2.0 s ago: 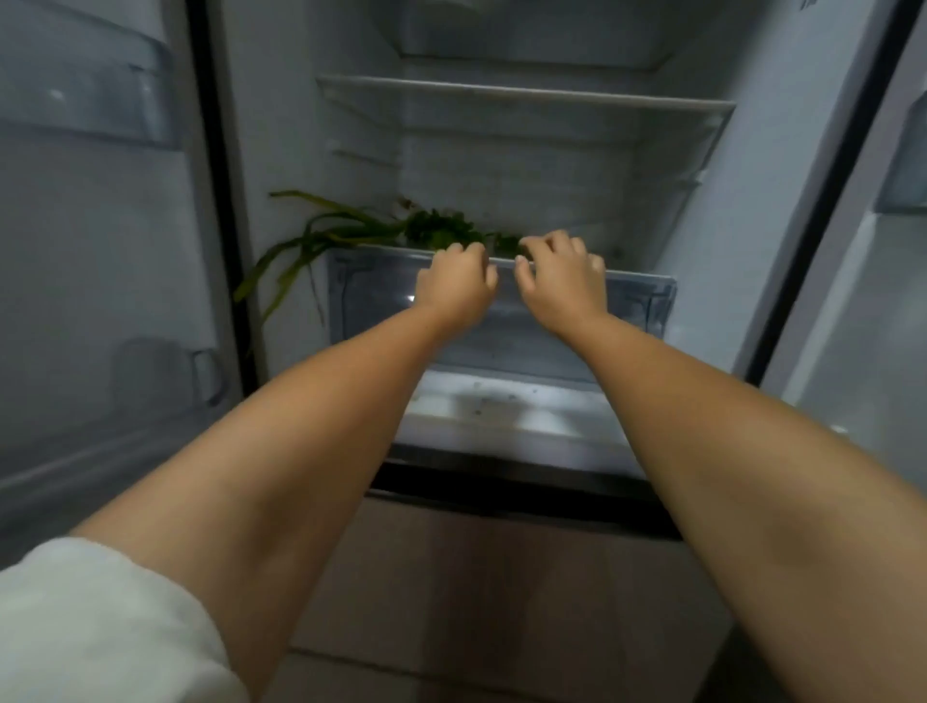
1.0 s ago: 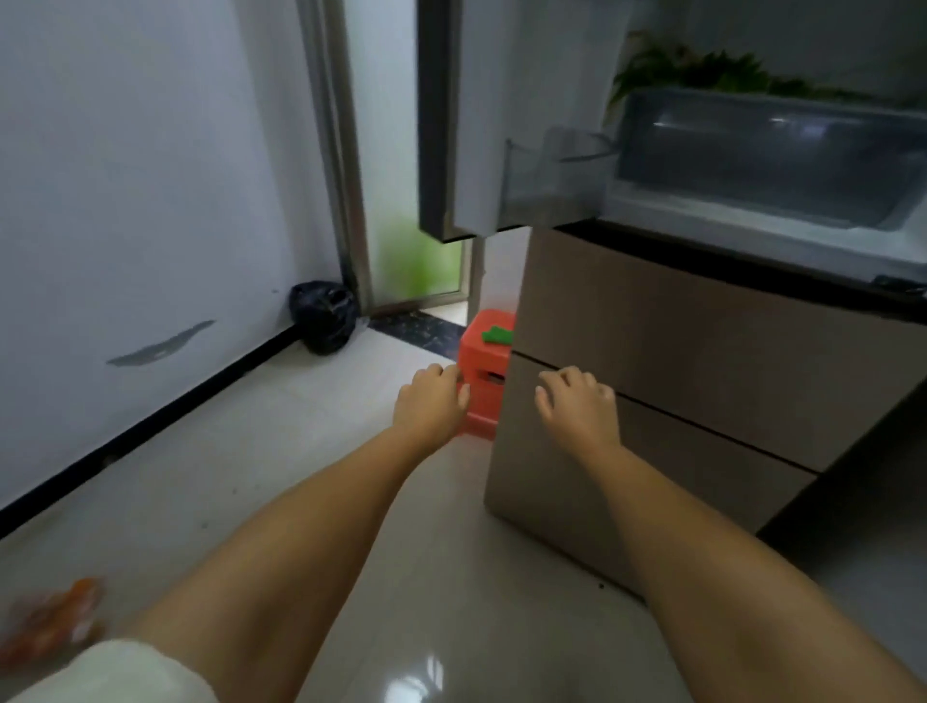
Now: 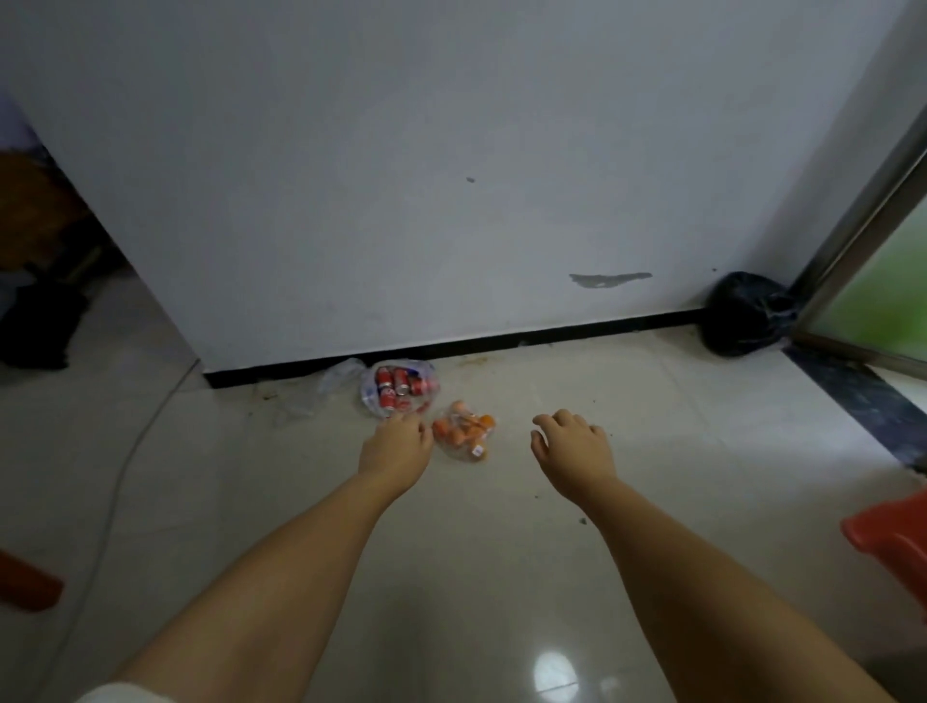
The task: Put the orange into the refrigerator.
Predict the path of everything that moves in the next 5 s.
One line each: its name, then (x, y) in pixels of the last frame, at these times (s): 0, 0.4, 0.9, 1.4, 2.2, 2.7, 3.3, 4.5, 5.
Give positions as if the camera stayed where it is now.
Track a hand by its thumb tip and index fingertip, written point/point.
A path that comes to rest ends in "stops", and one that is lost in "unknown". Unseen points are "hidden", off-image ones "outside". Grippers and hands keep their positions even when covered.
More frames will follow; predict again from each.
small clear plastic fruit bag: (463, 432) (463, 432) (463, 432) (463, 432) (464, 433) (468, 434) (464, 408) hidden hidden
orange: hidden hidden hidden (466, 402) (467, 420) (468, 420) (449, 408) (654, 319) outside
orange: (485, 422) (485, 422) (485, 422) (485, 422) (483, 422) (488, 426) (484, 409) (696, 372) outside
left hand: (425, 427)/(419, 435) (420, 366)/(415, 377) (449, 335)/(447, 345) (447, 396)/(443, 399) (463, 418)/(459, 420) (473, 415)/(468, 419) (460, 397)/(450, 401) (659, 319)/(661, 302) outside
right hand: (535, 429)/(535, 417) (507, 362)/(509, 357) (509, 324)/(510, 326) (485, 397)/(486, 396) (476, 421)/(482, 417) (484, 431)/(484, 417) (481, 402)/(483, 402) (673, 352)/(704, 364) outside

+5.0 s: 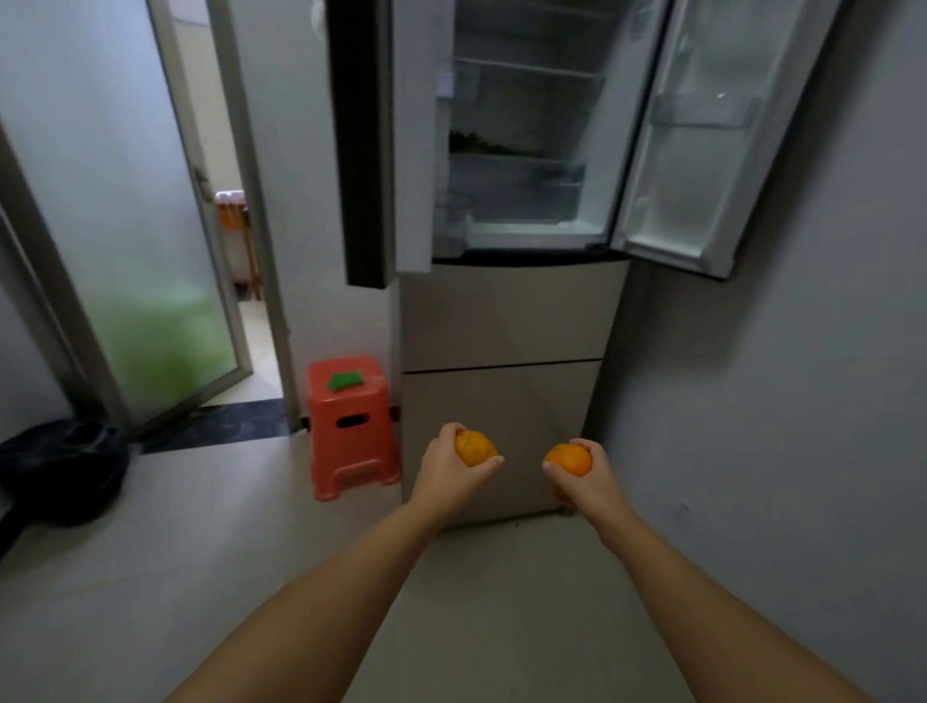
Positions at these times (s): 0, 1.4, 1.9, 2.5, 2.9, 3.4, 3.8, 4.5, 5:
orange: (474, 449) (514, 192) (498, 177) (501, 165) (515, 166) (523, 176) (528, 116) (506, 194) (501, 205)
orange: (568, 461) (556, 188) (535, 179) (542, 170) (559, 171) (567, 188) (555, 116) (529, 191) (522, 203)
left hand: (502, 457)/(469, 430) (532, 188)/(512, 182) (497, 159)/(502, 174) (498, 147)/(501, 162) (512, 147)/(515, 163) (524, 153)/(516, 171) (534, 97)/(526, 106) (518, 194)/(508, 192) (510, 205)/(499, 198)
right hand: (544, 462)/(568, 440) (545, 188)/(552, 180) (537, 166)/(528, 176) (545, 154)/(537, 166) (561, 155)/(553, 166) (564, 169)/(556, 184) (549, 101)/(549, 104) (524, 197)/(522, 193) (516, 203)/(517, 201)

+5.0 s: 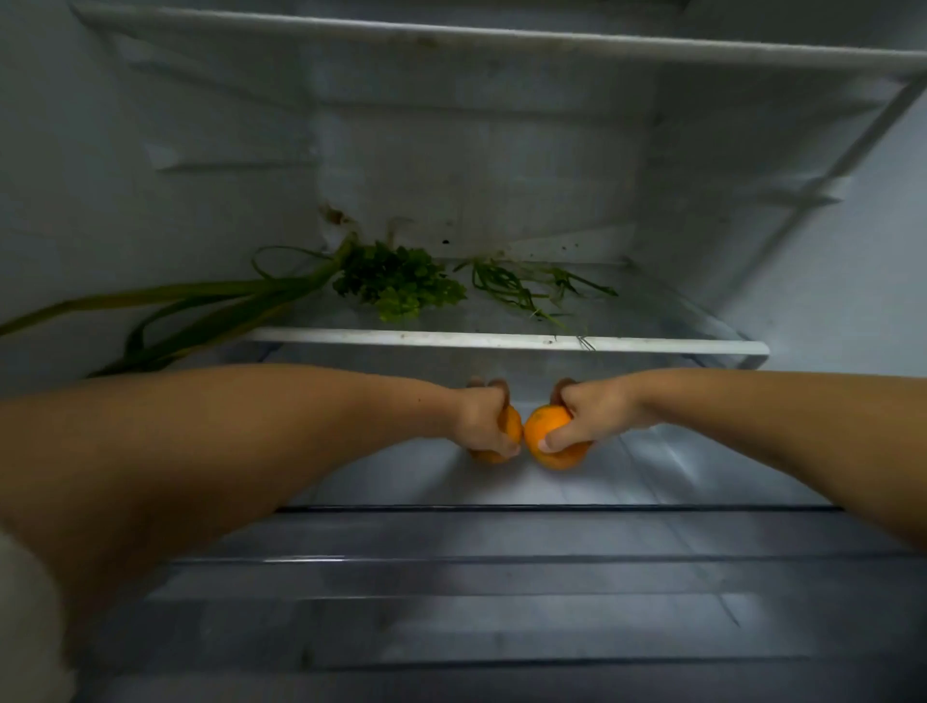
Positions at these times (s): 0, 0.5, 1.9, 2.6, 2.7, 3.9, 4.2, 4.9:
orange: (497, 433) (479, 440) stops
right hand: (535, 443)/(548, 410) (548, 453)/(569, 415) unknown

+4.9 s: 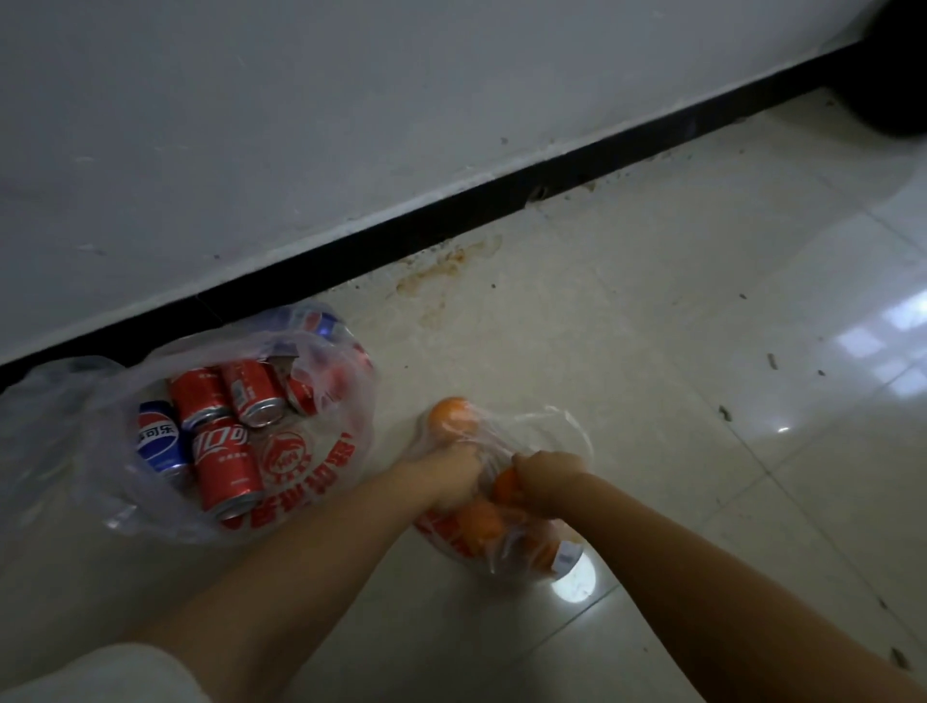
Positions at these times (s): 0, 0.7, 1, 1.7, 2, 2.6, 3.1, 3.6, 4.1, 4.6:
small clear plastic fruit bag: (500, 493) (477, 484) (473, 481) (517, 495) (517, 495) hidden hidden hidden hidden hidden
orange: (452, 420) (440, 431) (436, 435) hidden hidden hidden hidden hidden hidden hidden
orange: (511, 487) (500, 489) (505, 458) (781, 314) hidden hidden hidden hidden hidden hidden
left hand: (482, 483)/(472, 479) (432, 433)/(439, 407) (444, 466)/(448, 408) (533, 295)/(434, 211) unknown
right hand: (497, 486)/(516, 471) (495, 495)/(493, 459) (495, 487)/(499, 427) (720, 412)/(737, 265) unknown

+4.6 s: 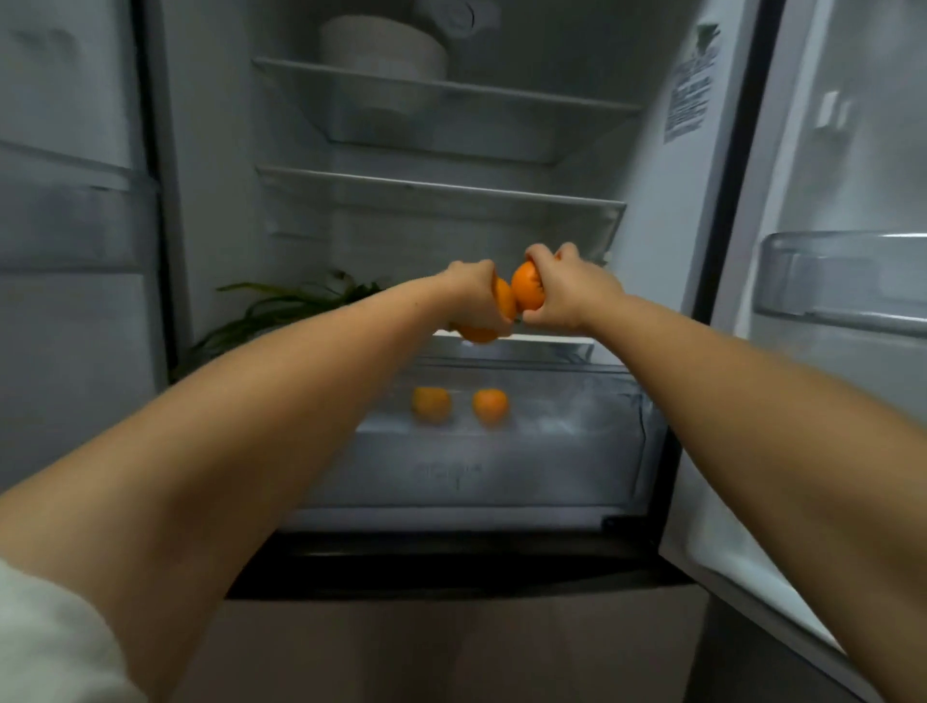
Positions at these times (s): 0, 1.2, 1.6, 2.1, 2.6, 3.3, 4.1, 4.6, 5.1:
orange: (490, 310) (489, 426) (488, 418) stops
orange: (532, 286) (540, 424) stops
left hand: (509, 328)/(490, 289) (512, 410)/(501, 411) (502, 330)/(494, 318) (440, 333)/(429, 303) outside unknown
right hand: (521, 317)/(530, 259) (532, 421)/(532, 419) (520, 325)/(535, 320) (466, 345)/(472, 311) outside unknown

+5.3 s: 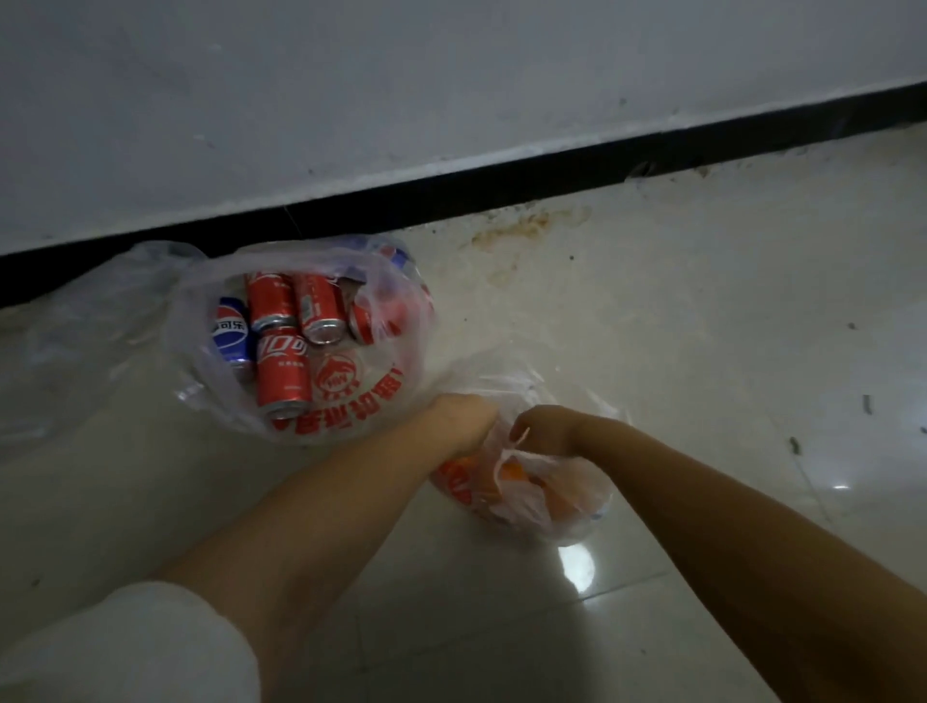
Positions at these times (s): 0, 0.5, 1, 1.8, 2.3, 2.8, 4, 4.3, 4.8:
small clear plastic fruit bag: (521, 457) (509, 461) (511, 473) (511, 473) hidden hidden hidden hidden hidden
orange: (461, 475) (463, 445) (540, 355) hidden hidden hidden hidden hidden hidden
orange: (507, 480) (494, 464) (686, 454) hidden hidden hidden hidden hidden hidden
left hand: (481, 439)/(478, 430) (465, 469)/(459, 440) (571, 483)/(486, 332) unknown
right hand: (510, 449)/(511, 439) (487, 481)/(478, 448) (694, 511)/(669, 394) unknown

